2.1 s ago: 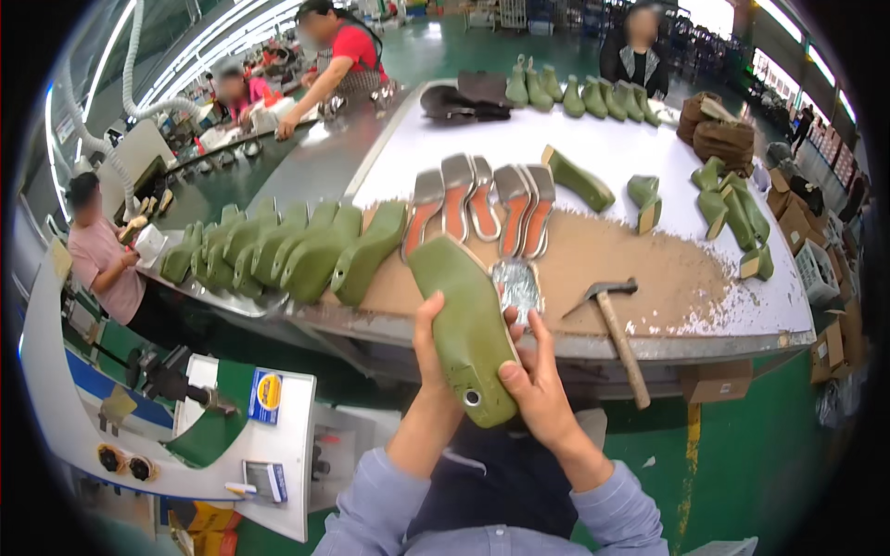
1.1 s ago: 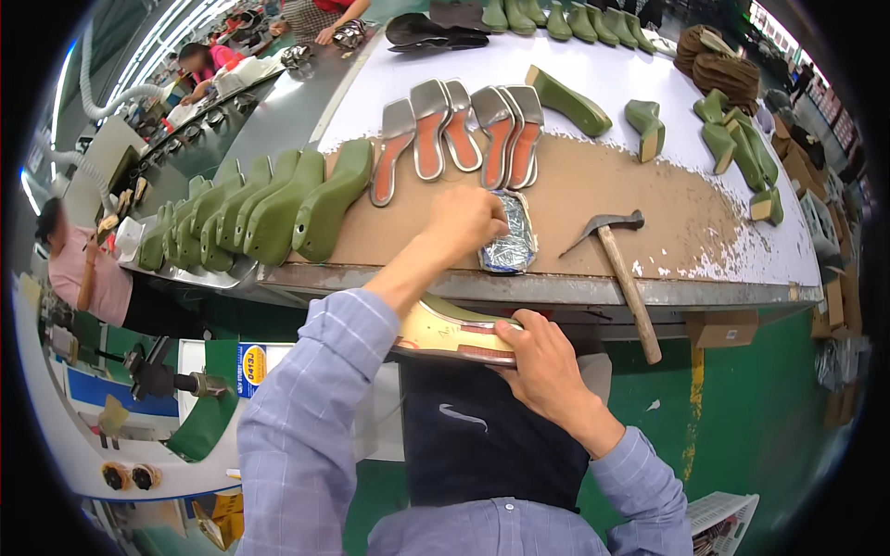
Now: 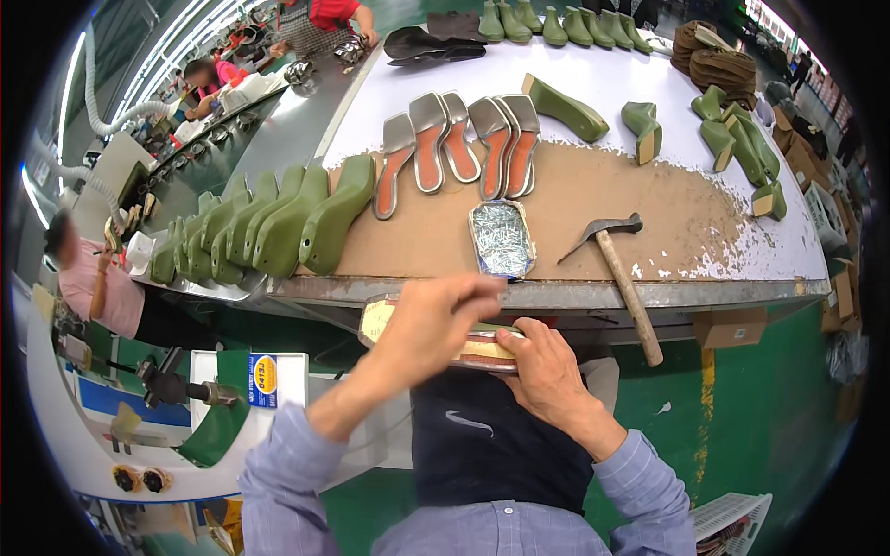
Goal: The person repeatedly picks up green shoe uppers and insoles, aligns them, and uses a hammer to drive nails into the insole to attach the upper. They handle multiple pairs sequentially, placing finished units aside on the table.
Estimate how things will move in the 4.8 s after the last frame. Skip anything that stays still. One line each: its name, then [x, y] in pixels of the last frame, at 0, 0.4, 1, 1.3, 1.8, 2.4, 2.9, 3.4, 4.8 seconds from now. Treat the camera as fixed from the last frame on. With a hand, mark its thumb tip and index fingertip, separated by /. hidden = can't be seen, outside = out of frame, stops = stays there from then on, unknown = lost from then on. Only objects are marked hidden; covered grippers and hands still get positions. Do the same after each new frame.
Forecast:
wooden-handled hammer: [620, 274] [615, 256] [665, 341] [624, 348] [629, 358] [658, 351] [621, 357] [566, 369] [656, 238]
green shoe last: [480, 334] [432, 338] [432, 339] [439, 338] [448, 346] [459, 350] [450, 347] [440, 351] [361, 227]
left hand: [493, 305]/[498, 290] [492, 342]/[495, 334] [504, 351]/[502, 340] [504, 363]/[506, 314] [477, 375]/[486, 329] [473, 376]/[483, 331] [487, 375]/[491, 331] [484, 380]/[483, 336] [318, 263]/[302, 259]
right hand: [500, 373]/[501, 331] [640, 329]/[630, 288] [648, 417]/[673, 377] [628, 409]/[650, 366] [625, 427]/[644, 385] [634, 432]/[666, 389] [624, 436]/[643, 392] [589, 425]/[594, 390] [673, 281]/[675, 258]

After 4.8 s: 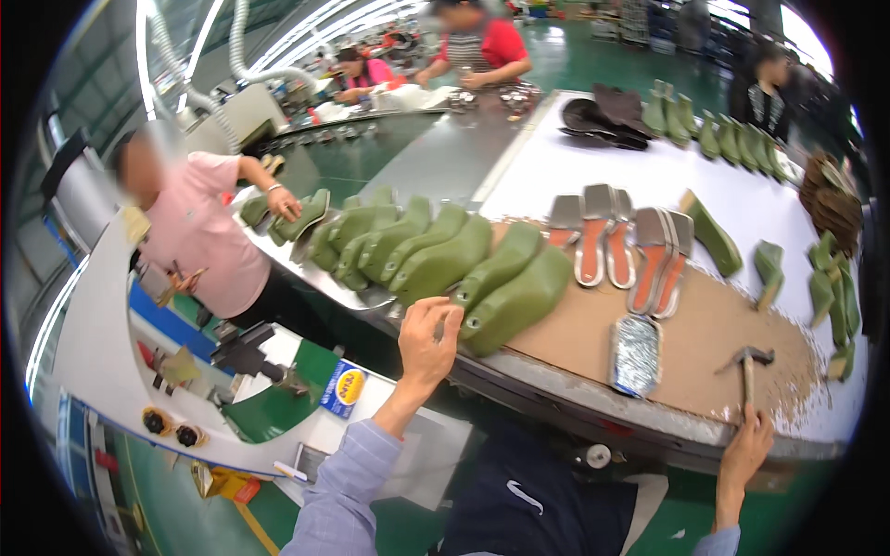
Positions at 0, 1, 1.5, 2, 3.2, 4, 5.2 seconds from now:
green shoe last: [517, 302] [517, 302] [517, 302] [517, 302] [517, 302] [507, 292] [358, 243]
pair of green shoe lasts: [437, 254] [437, 254] [437, 254] [437, 254] [328, 220] [333, 217] hidden
bunch of green shoe lasts: [382, 238] [386, 231] [382, 231] [314, 225] [297, 210] [297, 210] hidden
silver-edged orange insole: [563, 222] [563, 222] [563, 222] [563, 222] [563, 222] [563, 222] [495, 265]
left hand: [463, 317]/[448, 306] [393, 264]/[368, 258] [380, 264]/[356, 257] [314, 241]/[292, 241] [330, 229]/[315, 219] [471, 313]/[453, 287] [486, 288]/[475, 273]
right hand: [746, 427]/[755, 407] [713, 407]/[714, 395] [712, 410]/[714, 398] [711, 419]/[712, 413] [708, 417]/[709, 411] [705, 420]/[709, 409] [759, 335]/[784, 321]

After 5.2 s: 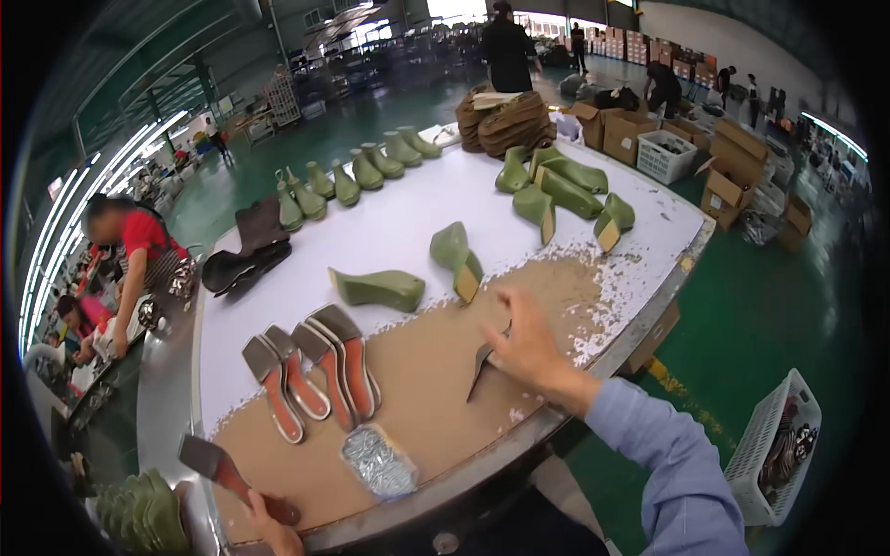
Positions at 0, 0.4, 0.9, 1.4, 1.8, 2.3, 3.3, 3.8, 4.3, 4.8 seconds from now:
wooden-handled hammer: [483, 364] [483, 364] [483, 364] [483, 364] [483, 364] [483, 364] [483, 364] [483, 364] [483, 364] [523, 369]
green shoe last: [535, 211] [542, 209] [542, 306] outside outside outside outside outside outside outside
silver-edged orange insole: [234, 478] [244, 463] [263, 487] outside outside outside outside outside outside outside
left hand: [254, 491]/[242, 482] [256, 488]/[248, 479] [278, 497]/[257, 477] outside/[373, 550] outside/[280, 513] outside [395, 452]/[389, 448] [394, 469]/[383, 467] [410, 552]/[407, 548] [430, 544]/[431, 539]
right hand: [485, 327]/[501, 289] [539, 227]/[566, 206] [607, 265]/[599, 264] outside/[379, 528] [455, 555]/[430, 525] outside/[396, 549] outside/[423, 541] outside/[423, 539] outside/[421, 542] [571, 391]/[548, 374]

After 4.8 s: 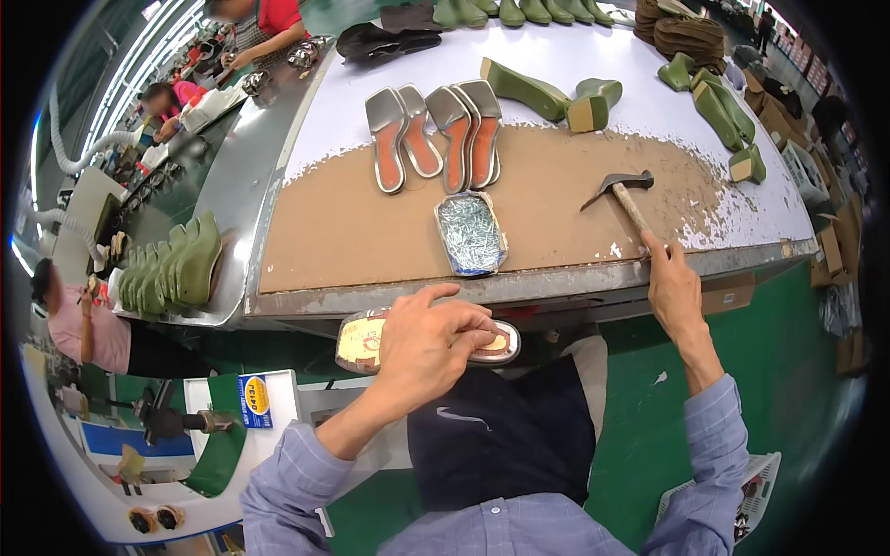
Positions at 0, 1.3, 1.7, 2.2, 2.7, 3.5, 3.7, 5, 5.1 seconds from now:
wooden-handled hammer: [634, 215] [634, 323] [678, 325] [836, 285] [814, 341] [682, 201] stops
green shoe last: [424, 350] [434, 350] [433, 353] [428, 355] [427, 356] [228, 218] [219, 249] stops
green shoe last: [594, 103] [594, 103] [594, 103] [594, 103] [594, 103] [594, 103] [594, 103] [496, 157] [486, 156]
silver-edged orange insole: [452, 138] [452, 138] [452, 138] [452, 138] [452, 138] [452, 138] [452, 138] [452, 96] [447, 97]
left hand: [484, 335]/[486, 331] [469, 368]/[458, 321] [473, 369]/[461, 325] [478, 364]/[457, 319] [481, 363]/[457, 320] [240, 255]/[219, 238] [230, 281]/[211, 280] [454, 121]/[493, 138] [447, 118]/[494, 138]
right hand: [661, 266]/[650, 236] [627, 406]/[651, 362] [662, 414]/[693, 385] [749, 393]/[775, 336] [712, 438]/[739, 389] [660, 238]/[671, 211] [592, 143]/[623, 116] [481, 53]/[494, 50] [467, 52]/[483, 45]

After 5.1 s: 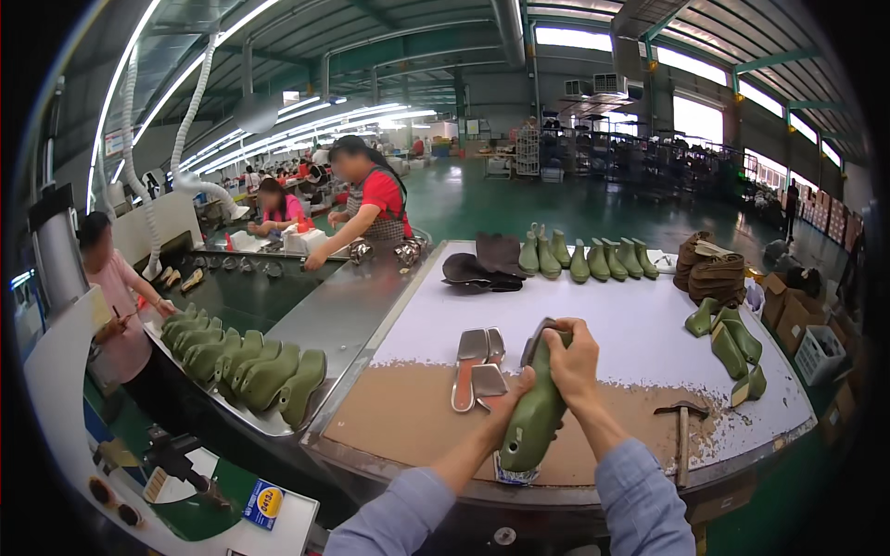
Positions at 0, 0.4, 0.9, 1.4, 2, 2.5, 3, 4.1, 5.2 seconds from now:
wooden-handled hammer: [683, 434] [683, 434] [683, 434] [683, 434] [683, 434] [683, 434] [694, 428] [628, 534] [566, 551]
green shoe last: [537, 403] [481, 416] [463, 528] [471, 511] [466, 505] [463, 521] [465, 520] [471, 525] [463, 522]
silver-edged orange insole: [528, 364] [463, 378] [464, 504] [468, 522] [462, 518] [469, 513] [471, 513] [478, 518] [469, 517]
left hand: [524, 378]/[548, 394] [472, 383]/[511, 386] [399, 476]/[415, 461] [513, 467]/[515, 456] [517, 448]/[520, 441] [509, 519]/[510, 516] [509, 527]/[506, 522] [481, 543]/[495, 515] [480, 543]/[488, 517]
right hand: [548, 334]/[558, 328] [510, 444]/[517, 425] [507, 543]/[506, 520] [495, 546]/[494, 529] [497, 542]/[493, 527] [568, 516]/[582, 495] [694, 473]/[704, 452] outside/[632, 548] outside

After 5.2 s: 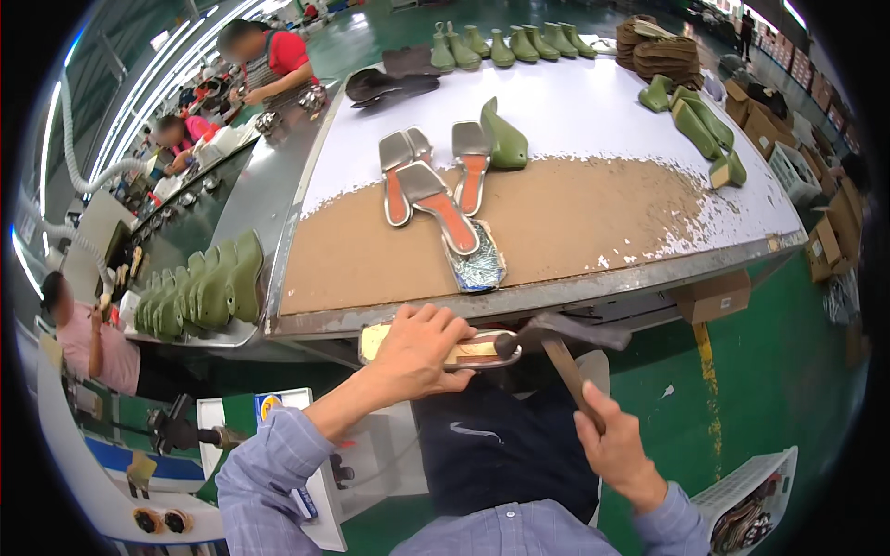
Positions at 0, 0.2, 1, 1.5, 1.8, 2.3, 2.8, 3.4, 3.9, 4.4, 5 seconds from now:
wooden-handled hammer: [567, 368] [747, 332] [630, 225] [630, 225] [628, 227] [634, 222] stops
green shoe last: [438, 353] [438, 356] [438, 289] [262, 282] stops
green shoe last: [503, 138] [503, 138] [503, 138] [503, 138] [503, 138] [503, 138] [497, 137] [526, 171] [401, 280] [438, 342] [455, 354]
silver-edged orange insole: [395, 178] [395, 178] [395, 178] [395, 178] [395, 178] [395, 181] [399, 168] [326, 187] [398, 232] [421, 310] [454, 338]
left hand: [468, 375]/[466, 339] [470, 374]/[466, 339] [429, 315]/[411, 265] [268, 305]/[243, 315] [315, 250]/[297, 239] [391, 208]/[375, 206] [409, 200]/[392, 205] [355, 200]/[353, 192] [377, 265]/[428, 245] [372, 303]/[371, 275] [483, 266]/[482, 260]
right hand: [595, 418]/[613, 381] [670, 425]/[713, 372] [649, 270]/[643, 248] [651, 267]/[643, 250] [647, 272]/[640, 255] [595, 226]/[600, 194] [504, 162]/[509, 135] [547, 186]/[548, 166] [452, 323]/[455, 274] [504, 361]/[513, 313] [489, 376]/[488, 335]

